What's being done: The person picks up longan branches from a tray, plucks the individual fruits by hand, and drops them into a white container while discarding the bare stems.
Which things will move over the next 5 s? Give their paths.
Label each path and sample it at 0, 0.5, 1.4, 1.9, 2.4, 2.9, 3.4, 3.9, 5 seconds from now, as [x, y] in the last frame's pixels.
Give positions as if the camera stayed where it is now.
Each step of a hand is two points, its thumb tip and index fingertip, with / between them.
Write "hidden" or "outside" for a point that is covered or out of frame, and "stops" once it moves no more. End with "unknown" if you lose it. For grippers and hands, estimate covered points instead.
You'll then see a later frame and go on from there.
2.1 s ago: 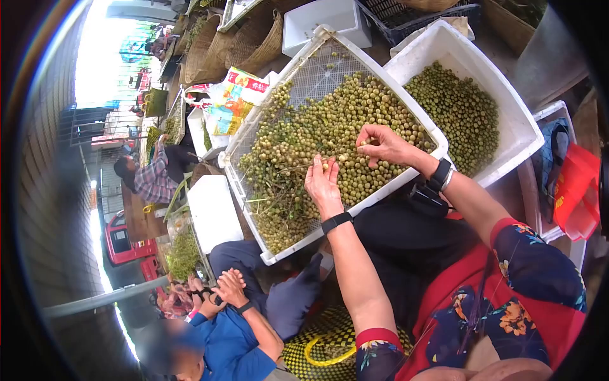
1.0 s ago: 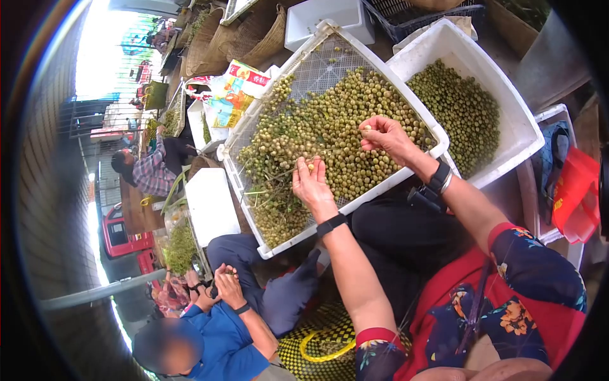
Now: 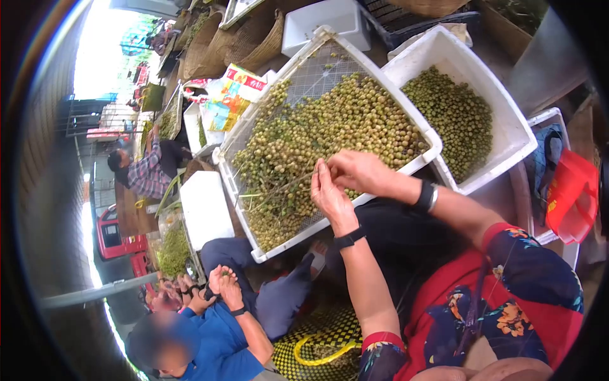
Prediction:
thin longan branch: [309, 175] [284, 285] hidden hidden hidden hidden hidden hidden hidden
longan branch with green leaves: hidden hidden hidden [280, 160] [294, 135] [328, 174] [319, 176] [327, 180] [333, 174]
left hand: [321, 165]/[320, 159] [285, 285]/[289, 276] [328, 295]/[320, 293] [320, 277]/[320, 271] [309, 171]/[282, 158] [311, 161]/[320, 157] [300, 170]/[310, 167] [311, 170]/[319, 169] [310, 178]/[318, 172]
right hand: [337, 179]/[335, 168] [364, 185]/[352, 183] [293, 191]/[278, 187] [281, 159]/[289, 160] [292, 119]/[295, 125] [320, 170]/[319, 155] [337, 140]/[335, 144] [344, 134]/[346, 138] [346, 178]/[342, 170]

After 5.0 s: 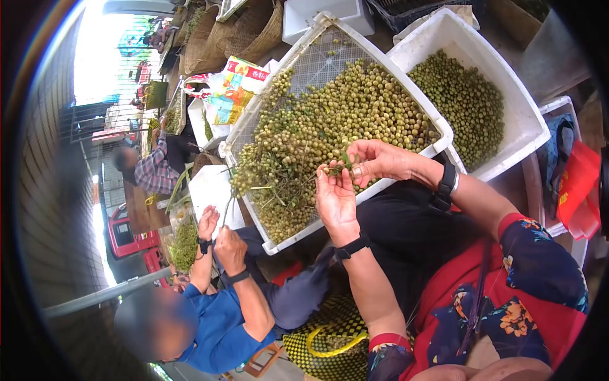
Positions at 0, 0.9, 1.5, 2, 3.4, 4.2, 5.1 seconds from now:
longan branch with green leaves: [341, 169] [335, 161] [342, 171] [351, 178] [328, 181] [343, 188] [337, 208]
left hand: [317, 172]/[325, 165] [315, 169]/[321, 162] [313, 166]/[322, 166] [329, 169]/[336, 170] [305, 182]/[311, 178] [323, 185]/[333, 184] [329, 207]/[339, 202]
right hand: [354, 172]/[350, 164] [360, 175]/[362, 170] [367, 140]/[357, 135] [361, 166]/[357, 170] [363, 154]/[360, 147] [354, 169]/[360, 177] [350, 199]/[355, 202]

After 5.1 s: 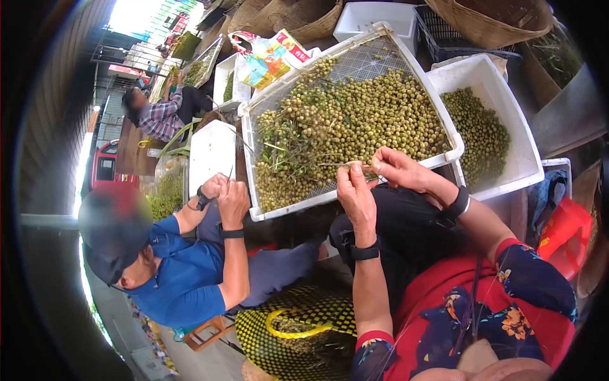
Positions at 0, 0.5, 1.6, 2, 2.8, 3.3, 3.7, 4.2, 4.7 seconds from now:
longan branch with green leaves: [360, 169] [313, 233] hidden hidden hidden hidden hidden hidden hidden
bunch of long-stemmed longan branches: hidden hidden hidden [297, 110] [323, 90] [363, 129] [359, 132] [354, 136] [348, 140]
left hand: [354, 164]/[361, 166] [294, 233]/[303, 225] [304, 210]/[308, 203] [301, 245]/[302, 240] [304, 235]/[307, 230] [346, 128]/[352, 123] [355, 118]/[348, 117] [350, 126]/[346, 125] [343, 134]/[344, 133]
right hand: [375, 162]/[376, 169] [411, 166]/[410, 176] [323, 162]/[310, 139] [298, 130]/[292, 112] [332, 92]/[319, 84] [378, 128]/[365, 114] [394, 126]/[385, 107] [403, 85]/[404, 87] [361, 126]/[361, 127]

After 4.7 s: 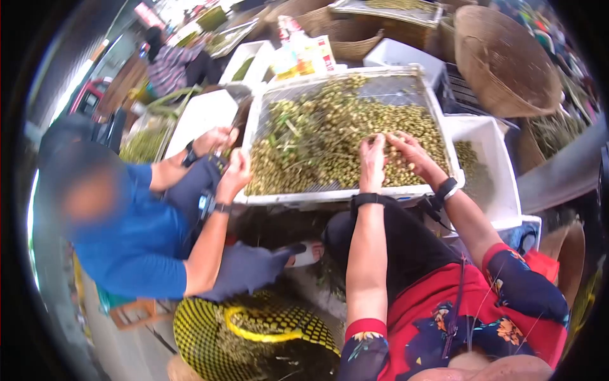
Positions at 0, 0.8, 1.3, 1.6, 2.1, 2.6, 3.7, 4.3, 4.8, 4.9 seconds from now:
bunch of long-stemmed longan branches: [381, 143] [383, 140] [385, 141] [381, 139] [366, 145] [363, 141] [359, 135] [354, 142] [346, 137] [350, 135]
left hand: [382, 134]/[379, 135] [373, 130]/[377, 132] [380, 137]/[384, 139] [391, 148]/[385, 143] [367, 150]/[362, 146] [363, 141]/[359, 140] [361, 135]/[361, 136] [360, 143]/[359, 148] [346, 133]/[348, 134] [347, 131]/[350, 132]
right hand: [392, 136]/[388, 138] [439, 142]/[433, 149] [395, 152]/[393, 144] [391, 152]/[390, 150] [406, 130]/[406, 130] [394, 127]/[393, 128] [377, 141]/[376, 140] [392, 113]/[393, 115] [419, 133]/[419, 132] [420, 152]/[416, 147]

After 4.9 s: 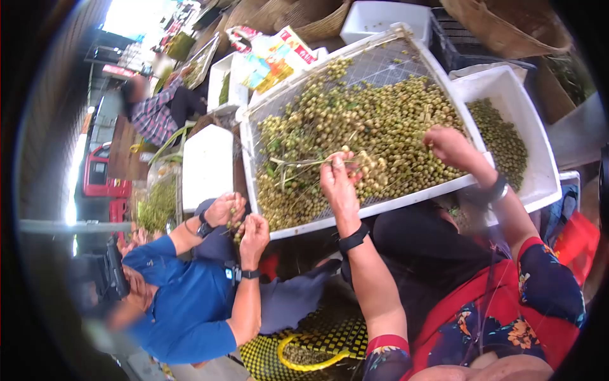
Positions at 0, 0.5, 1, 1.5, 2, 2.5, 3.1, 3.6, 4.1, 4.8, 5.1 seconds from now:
bunch of long-stemmed longan branches: [341, 162] [363, 155] [356, 156] [384, 156] [374, 168] [350, 180] [346, 163] [346, 154] [359, 153] [342, 164] [342, 159]
left hand: [336, 156]/[341, 154] [357, 153]/[365, 153] [345, 149]/[349, 147] [372, 151]/[376, 146] [363, 166]/[371, 162] [344, 175]/[354, 170] [352, 155]/[361, 154] [336, 151]/[345, 146] [357, 147]/[364, 143] [339, 156]/[349, 155] [341, 151]/[349, 149]
right hand: [434, 146]/[428, 141] [376, 153]/[367, 153] [372, 143]/[365, 147] [392, 136]/[383, 140] [380, 139]/[383, 148] [368, 142]/[365, 137] [381, 123]/[386, 129] [383, 123]/[371, 132] [375, 129]/[382, 131] [375, 120]/[378, 119] [363, 149]/[368, 148]

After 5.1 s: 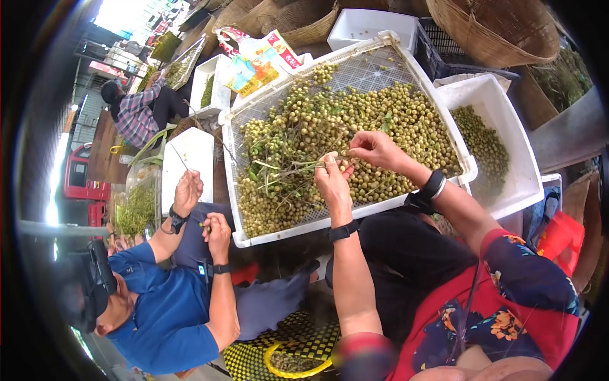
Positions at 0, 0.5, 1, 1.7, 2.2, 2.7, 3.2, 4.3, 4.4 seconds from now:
left hand: [327, 154]/[335, 153] [332, 152]/[341, 150] [330, 152]/[339, 152] [333, 153]/[341, 154] [315, 157]/[323, 156] [334, 149]/[338, 145] [317, 155]/[322, 152] [332, 152]/[341, 152] [334, 153]/[341, 152]
right hand: [350, 152]/[354, 151] [352, 153]/[346, 150] [356, 146]/[359, 144] [358, 162]/[353, 160] [370, 134]/[371, 133] [346, 145]/[348, 135] [365, 148]/[365, 145] [363, 150]/[359, 153] [362, 159]/[361, 161]

